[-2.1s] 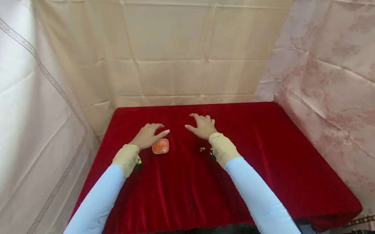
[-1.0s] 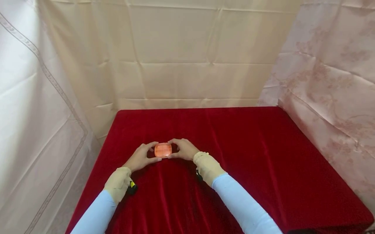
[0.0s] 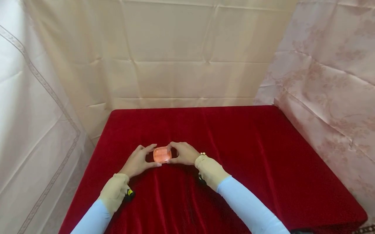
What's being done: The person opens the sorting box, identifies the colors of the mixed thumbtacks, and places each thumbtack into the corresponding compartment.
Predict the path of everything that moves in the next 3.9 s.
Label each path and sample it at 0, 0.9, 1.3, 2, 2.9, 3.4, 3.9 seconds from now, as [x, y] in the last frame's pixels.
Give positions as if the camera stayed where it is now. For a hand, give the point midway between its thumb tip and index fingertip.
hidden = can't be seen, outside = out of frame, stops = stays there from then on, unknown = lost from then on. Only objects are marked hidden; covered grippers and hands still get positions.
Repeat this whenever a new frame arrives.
orange sorting box with clear lid: [162, 155] [179, 168] [178, 168] [178, 167] [178, 166] stops
left hand: [159, 155] [175, 169] [176, 168] [175, 166] stops
right hand: [168, 157] [184, 170] [184, 172] [184, 172] [183, 155] [184, 150] [204, 148]

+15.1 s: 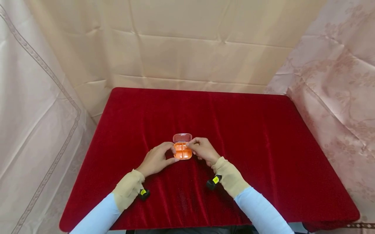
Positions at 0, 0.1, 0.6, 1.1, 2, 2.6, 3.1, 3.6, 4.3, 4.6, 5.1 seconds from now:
pink thumbtack: hidden hidden hidden [205, 142] [207, 142] [206, 142] [205, 142] [200, 144] [196, 146] [193, 145] [190, 145]
right hand: [188, 146] [187, 145] [187, 146] [210, 138] [208, 142] [208, 143] [208, 143] [200, 146] [196, 147] [194, 146] [190, 147]

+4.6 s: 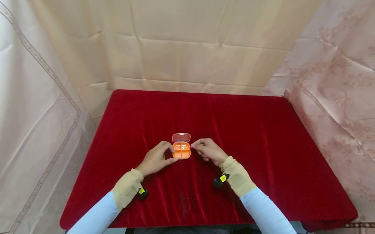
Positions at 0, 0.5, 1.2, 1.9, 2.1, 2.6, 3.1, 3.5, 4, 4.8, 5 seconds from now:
pink thumbtack: [192, 146] [188, 146] [182, 146] [181, 146] stops
green thumbtack: hidden hidden hidden hidden hidden [204, 145] [209, 144] [211, 140] [209, 140] [202, 147] [201, 147]
right hand: [193, 147] [189, 147] [183, 146] [184, 145] [198, 142] [205, 144] [209, 145] [213, 140] [212, 141] [203, 147] [202, 147]

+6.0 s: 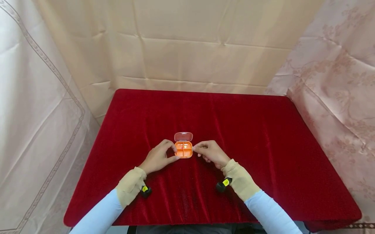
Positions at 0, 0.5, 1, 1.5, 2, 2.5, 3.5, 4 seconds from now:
green thumbtack: [193, 149] [189, 150] [187, 149] [186, 154] [186, 154] [186, 154] [186, 154] hidden
dark thumbtack: [204, 143] [204, 143] [204, 143] [204, 143] [204, 142] [203, 142] [198, 142] [182, 152]
right hand: [194, 149] [190, 150] [190, 148] [205, 141] [206, 141] [205, 141] [199, 144] [185, 153]

